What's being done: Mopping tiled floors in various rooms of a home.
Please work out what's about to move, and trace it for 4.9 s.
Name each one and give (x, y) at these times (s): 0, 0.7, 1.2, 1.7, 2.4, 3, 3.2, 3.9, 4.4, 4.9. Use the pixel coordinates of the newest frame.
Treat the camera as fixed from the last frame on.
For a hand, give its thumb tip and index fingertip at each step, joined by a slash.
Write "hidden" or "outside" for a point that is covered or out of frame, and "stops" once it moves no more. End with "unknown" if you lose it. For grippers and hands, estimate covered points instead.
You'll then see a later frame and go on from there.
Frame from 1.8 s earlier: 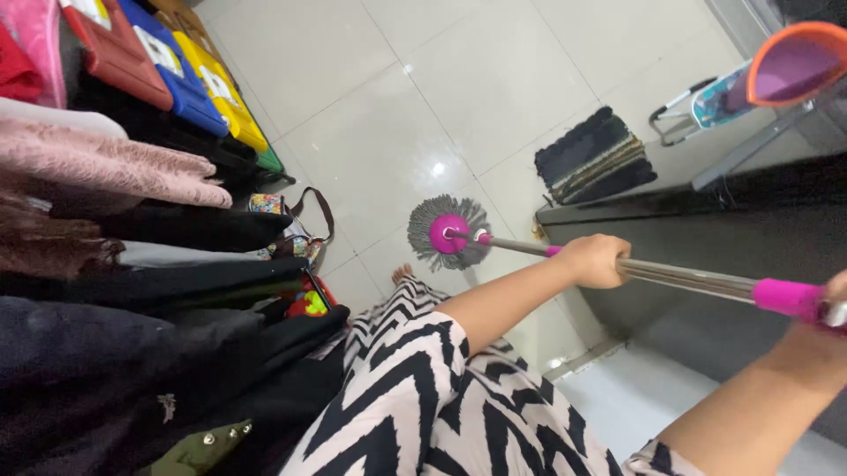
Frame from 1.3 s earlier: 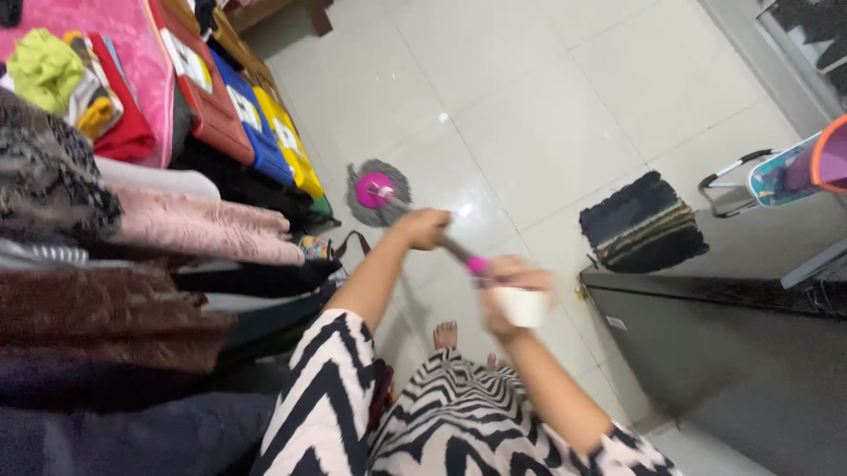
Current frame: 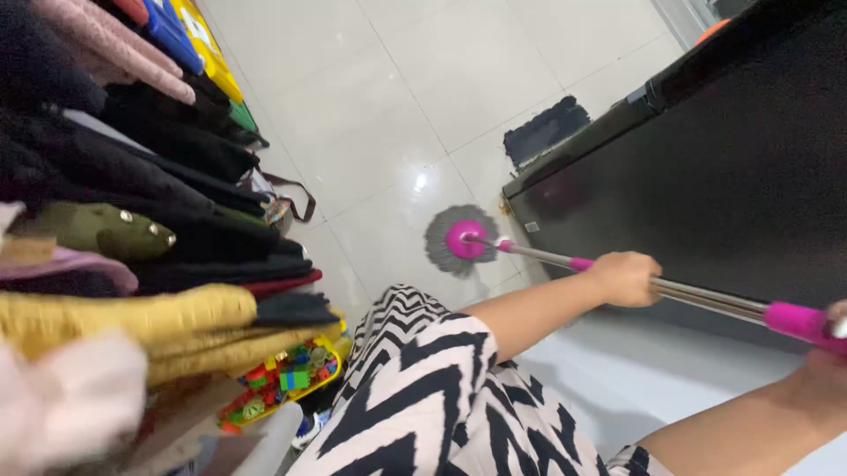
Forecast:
pink spin mop with metal handle: (580, 264) (323, 203) (493, 261) (554, 292) (431, 342) (526, 420) (458, 403) outside outside outside
left hand: (655, 296)/(648, 288) (369, 220)/(369, 212) (554, 281)/(551, 277) (616, 324)/(613, 314) (481, 328)/(474, 322) (600, 421)/(585, 412) (509, 382)/(505, 377) outside outside outside
right hand: outside (423, 240)/(433, 234) (694, 290)/(701, 287) unknown

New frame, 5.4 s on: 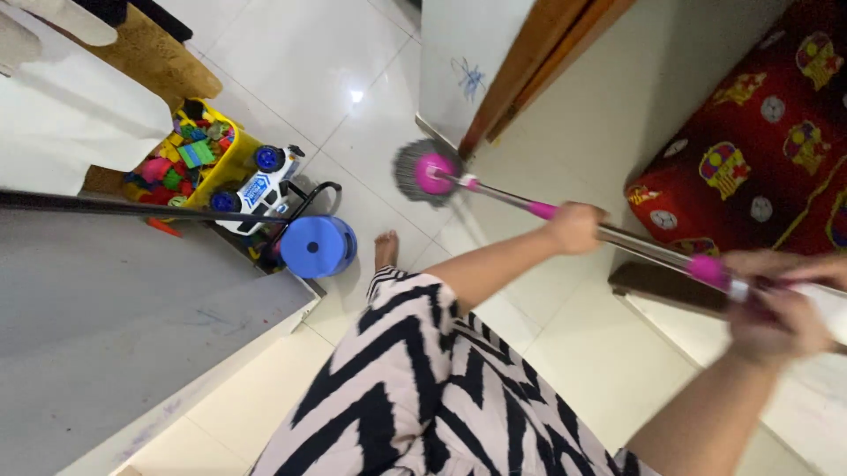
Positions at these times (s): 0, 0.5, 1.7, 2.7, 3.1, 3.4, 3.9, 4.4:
pink spin mop with metal handle: (541, 210) (525, 217) (415, 151) (495, 219) (466, 265) (448, 275) (469, 275) (381, 219)
left hand: (599, 239)/(602, 229) (582, 239)/(579, 232) (472, 172)/(479, 161) (547, 231)/(548, 224) (515, 248)/(513, 239) (490, 257)/(485, 253) (496, 261)/(491, 255) (438, 235)/(421, 234)
right hand: (778, 293)/(778, 280) (737, 245)/(753, 235) (611, 165)/(619, 155) (700, 257)/(712, 256) (666, 268)/(689, 255) (617, 304)/(631, 299) (622, 389)/(608, 362) (446, 311)/(446, 293)

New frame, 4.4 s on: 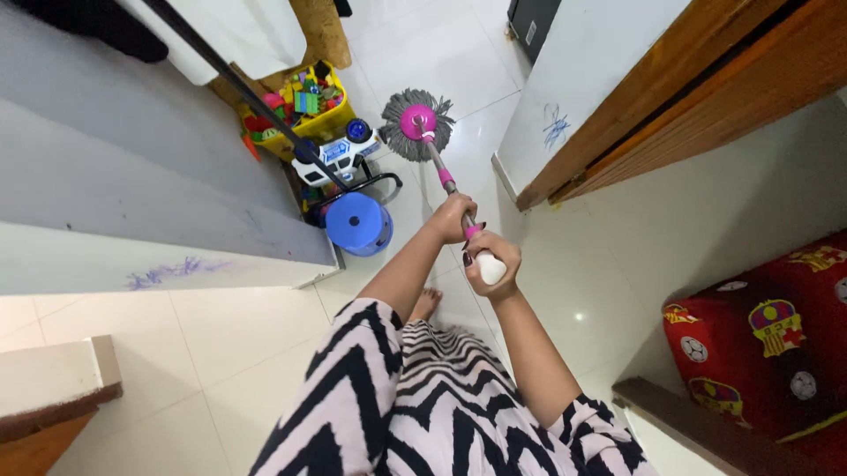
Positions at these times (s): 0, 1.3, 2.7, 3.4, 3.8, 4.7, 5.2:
pink spin mop with metal handle: (446, 178) (445, 130) (544, 330) (375, 428) (487, 411) (474, 337) (295, 471)
left hand: (483, 227)/(469, 219) (515, 175)/(506, 170) (596, 322)/(599, 315) (423, 380)/(425, 376) (510, 365)/(519, 349) (502, 326)/(489, 333) outside
right hand: (470, 262)/(475, 251) (534, 120)/(545, 119) (793, 443)/(783, 425) outside outside (604, 457)/(582, 369) (296, 438)/(307, 436)

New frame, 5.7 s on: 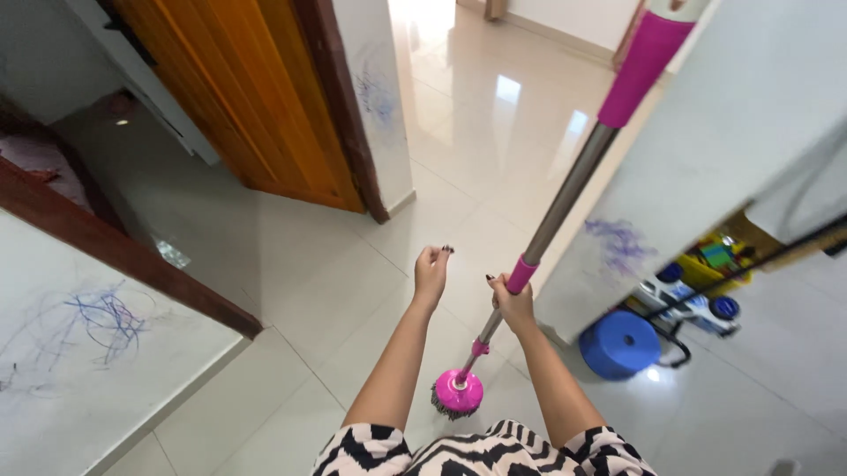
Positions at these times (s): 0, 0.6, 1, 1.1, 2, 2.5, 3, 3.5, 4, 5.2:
pink spin mop with metal handle: (520, 275) (517, 120) (527, 52) (526, 40) outside outside outside outside outside outside
left hand: (448, 247)/(450, 251) (431, 155)/(433, 154) (413, 114)/(414, 113) (416, 104)/(418, 103) (444, 14)/(445, 12) outside outside outside outside outside
right hand: (491, 278)/(496, 291) (490, 130)/(499, 138) (504, 66)/(509, 70) (505, 52)/(510, 56) outside outside outside outside outside outside

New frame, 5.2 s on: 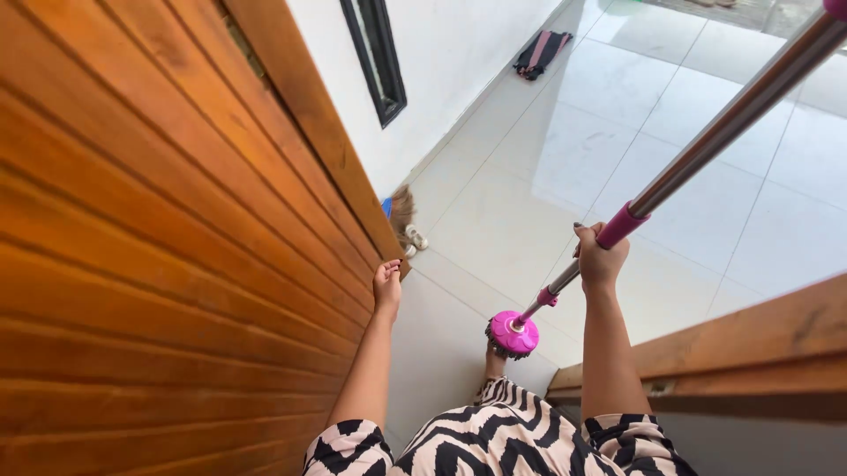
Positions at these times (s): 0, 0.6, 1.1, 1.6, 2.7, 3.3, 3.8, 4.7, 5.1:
pink spin mop with metal handle: (619, 226) (621, 38) outside outside outside outside outside outside outside
left hand: (397, 268)/(400, 261) (441, 131)/(443, 128) (508, 35)/(512, 33) outside outside outside outside outside outside
right hand: (578, 226)/(586, 242) (587, 53)/(595, 61) outside outside outside outside outside outside outside

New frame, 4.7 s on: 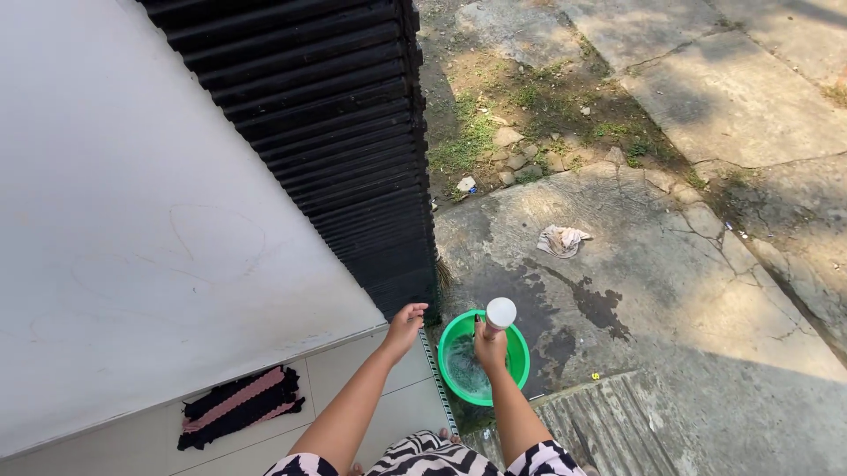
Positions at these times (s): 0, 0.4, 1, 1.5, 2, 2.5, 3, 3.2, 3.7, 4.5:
pink spin mop with metal handle: (491, 333) (552, 274) (516, 317) (536, 271) (523, 308) (607, 236) (593, 262) (588, 280) (725, 235) (786, 301)
left hand: (419, 317)/(426, 305) (429, 306)/(435, 295) (438, 290)/(443, 278) (439, 293)/(444, 280) (441, 302)/(447, 289) (574, 298)/(567, 291) (684, 231)/(635, 256) (706, 274)/(686, 234) (499, 348)/(479, 271) (521, 297)/(508, 284)
right hand: (482, 319)/(483, 333) (542, 248)/(542, 272) (507, 300)/(508, 315) (524, 246)/(527, 275) (513, 287)/(514, 304) (631, 146)/(626, 185) (527, 305)/(540, 279) (532, 285)/(535, 291) (599, 241)/(589, 262) (639, 257)/(624, 280)

